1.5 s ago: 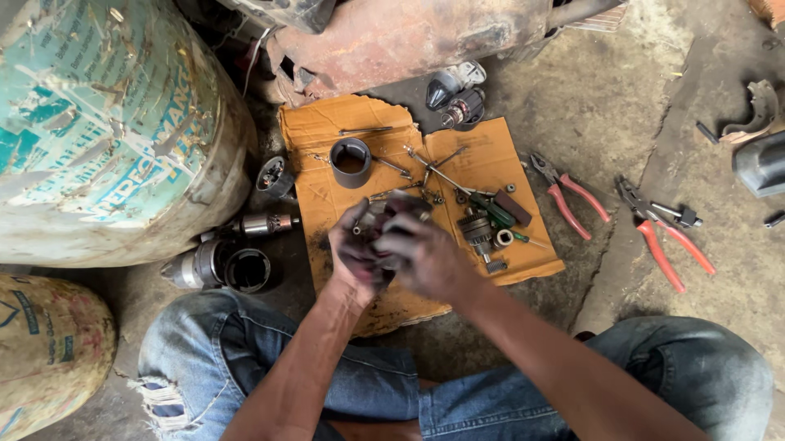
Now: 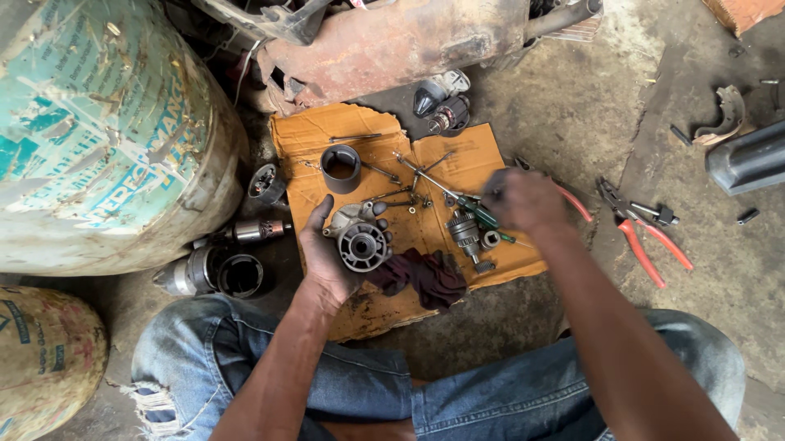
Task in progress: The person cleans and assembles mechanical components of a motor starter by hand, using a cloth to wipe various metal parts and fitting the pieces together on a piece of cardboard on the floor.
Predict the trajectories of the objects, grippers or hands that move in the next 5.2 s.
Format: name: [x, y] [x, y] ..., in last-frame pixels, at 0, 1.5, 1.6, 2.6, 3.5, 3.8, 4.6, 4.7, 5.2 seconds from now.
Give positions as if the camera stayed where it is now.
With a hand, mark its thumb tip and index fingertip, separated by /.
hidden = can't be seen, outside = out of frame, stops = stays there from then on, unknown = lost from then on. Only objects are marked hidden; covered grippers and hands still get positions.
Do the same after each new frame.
round metal starter end cover: [362, 243] [380, 269] [379, 259] [374, 246] [393, 255] [395, 252] [377, 242] [385, 254] [378, 244]
left hand: [325, 197]/[380, 205] [381, 229]/[398, 245] [381, 228]/[397, 240] [384, 227]/[379, 225] [394, 232]/[390, 225] [395, 228]/[389, 222] [389, 227]/[380, 223] [391, 229]/[383, 226] [387, 225]/[378, 222]
right hand: [480, 203]/[489, 196] [405, 249]/[404, 216] [407, 243]/[407, 216] [397, 235]/[399, 217] [407, 226]/[404, 214] [405, 221]/[404, 208] [402, 234]/[404, 220] stops

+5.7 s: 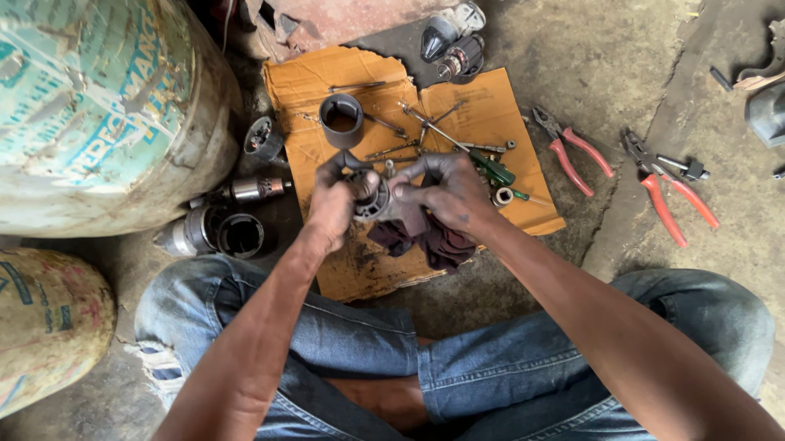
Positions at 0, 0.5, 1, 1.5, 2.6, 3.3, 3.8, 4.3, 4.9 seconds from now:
round metal starter end cover: [373, 200] [381, 203] [389, 213] [396, 224] [392, 215] [380, 200] [387, 219] stops
reddish-brown sandpaper piece: [410, 208] [419, 207] [418, 201] [425, 209] [417, 203] [400, 218] [423, 190] [412, 207] [411, 197]
left hand: [381, 182]/[374, 178] [389, 187]/[380, 181] [393, 187]/[386, 185] [402, 199]/[393, 194] [391, 191]/[382, 186] [377, 179]/[370, 176] [388, 197]/[388, 193] [379, 201]/[377, 194] [375, 196]/[384, 190]
right hand: [400, 190]/[399, 179] [408, 182]/[410, 174] [404, 182]/[411, 172] [408, 188]/[412, 176] [408, 179]/[413, 170] [401, 187]/[408, 182] [418, 172]/[419, 163] [407, 191]/[411, 180] [407, 184]/[410, 169]

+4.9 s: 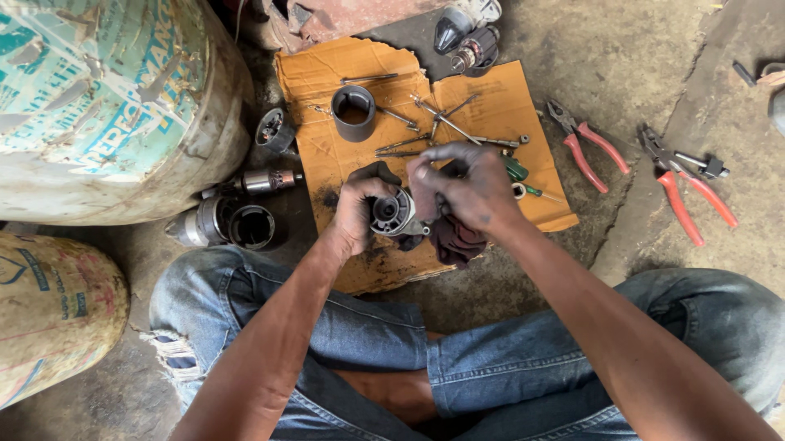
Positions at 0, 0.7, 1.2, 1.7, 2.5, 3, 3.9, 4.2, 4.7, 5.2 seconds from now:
round metal starter end cover: [392, 212] [406, 227] [398, 184] [405, 187] [407, 211] [406, 219] [397, 222] [401, 215] [399, 207] [394, 205]
reddish-brown sandpaper piece: [423, 190] [429, 207] [435, 173] [426, 169] [421, 190] hidden hidden hidden hidden hidden
left hand: [386, 189]/[395, 183] [400, 207]/[397, 174] [406, 199]/[386, 144] [410, 199]/[393, 150] [382, 165]/[420, 173] [386, 172]/[410, 177] [388, 170]/[405, 174] [389, 168]/[403, 170] [384, 168]/[401, 171] [379, 169]/[398, 168]
right hand: [419, 177]/[422, 162] [414, 189]/[412, 178] [433, 165]/[433, 146] [433, 170]/[425, 162] [425, 191]/[405, 181] [411, 194]/[406, 188] [423, 199]/[393, 197] [428, 200]/[391, 192] [459, 177]/[430, 164] [424, 183]/[402, 181]

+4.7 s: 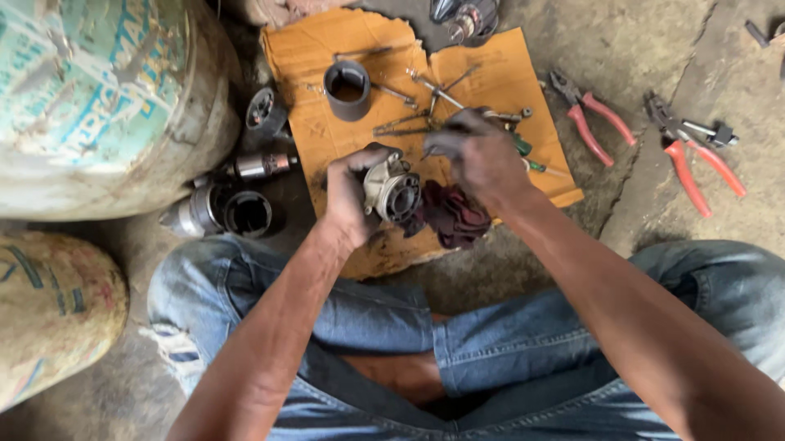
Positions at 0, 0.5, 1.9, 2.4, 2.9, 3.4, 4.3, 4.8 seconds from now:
right hand: [453, 159]/[422, 147] [417, 166]/[394, 165] [424, 164]/[403, 162] [423, 168]/[400, 172] [418, 187]/[389, 187] [418, 179]/[390, 183] [423, 163]/[405, 163] [415, 172]/[393, 175]

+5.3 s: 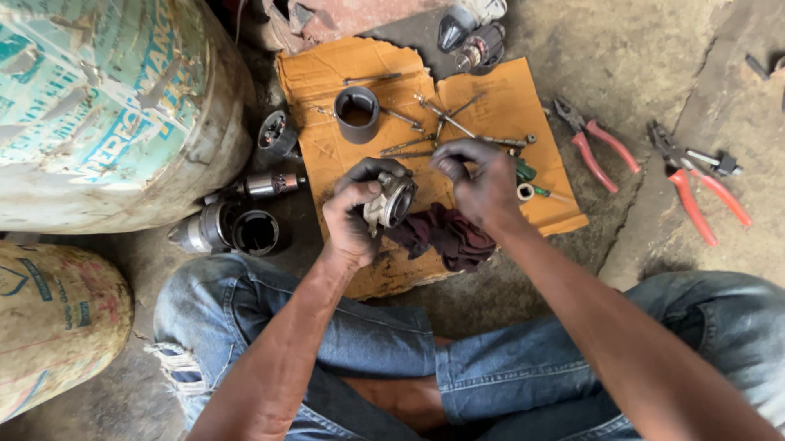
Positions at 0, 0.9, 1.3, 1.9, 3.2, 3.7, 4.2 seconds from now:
round metal starter end cover: [390, 202] [391, 210] [379, 216] [379, 221] [395, 219] [402, 226] [405, 227]
reddish-brown sandpaper piece: [451, 169] [423, 176] hidden hidden [412, 206] stops
left hand: [370, 188]/[395, 170] [379, 169]/[413, 180] [383, 172]/[403, 178] [388, 180]/[403, 188] [383, 172]/[390, 173] [387, 178]/[396, 173] [391, 183]/[401, 182]
right hand: [442, 166]/[433, 160] [412, 185]/[409, 170] [428, 189]/[399, 189] [409, 202]/[402, 208] [420, 173]/[420, 191] [417, 175]/[419, 186] [417, 179]/[421, 189]

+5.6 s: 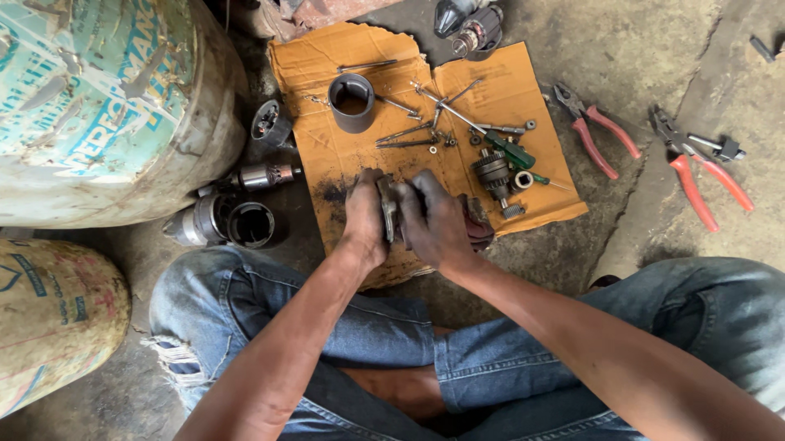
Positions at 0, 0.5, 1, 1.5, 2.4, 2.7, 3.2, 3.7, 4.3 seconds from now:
round metal starter end cover: [389, 208] [382, 199] [398, 213] [392, 207] [402, 226] [399, 226] [396, 223] stops
reddish-brown sandpaper piece: hidden hidden [409, 193] [412, 206] [416, 213] [415, 213] [411, 209] [410, 216] hidden
left hand: [378, 176]/[396, 184] [372, 163]/[391, 168] [387, 166]/[399, 168] [386, 169]/[401, 172] [395, 180]/[406, 174] [396, 178]/[405, 173] [388, 173]/[401, 170] stops
right hand: [405, 182]/[411, 194] [401, 183]/[408, 192] [409, 165]/[419, 181] [417, 174]/[419, 189] [422, 175]/[425, 196] [418, 178]/[419, 197] [411, 176]/[414, 192] [409, 177]/[415, 192] [409, 182]/[417, 197]

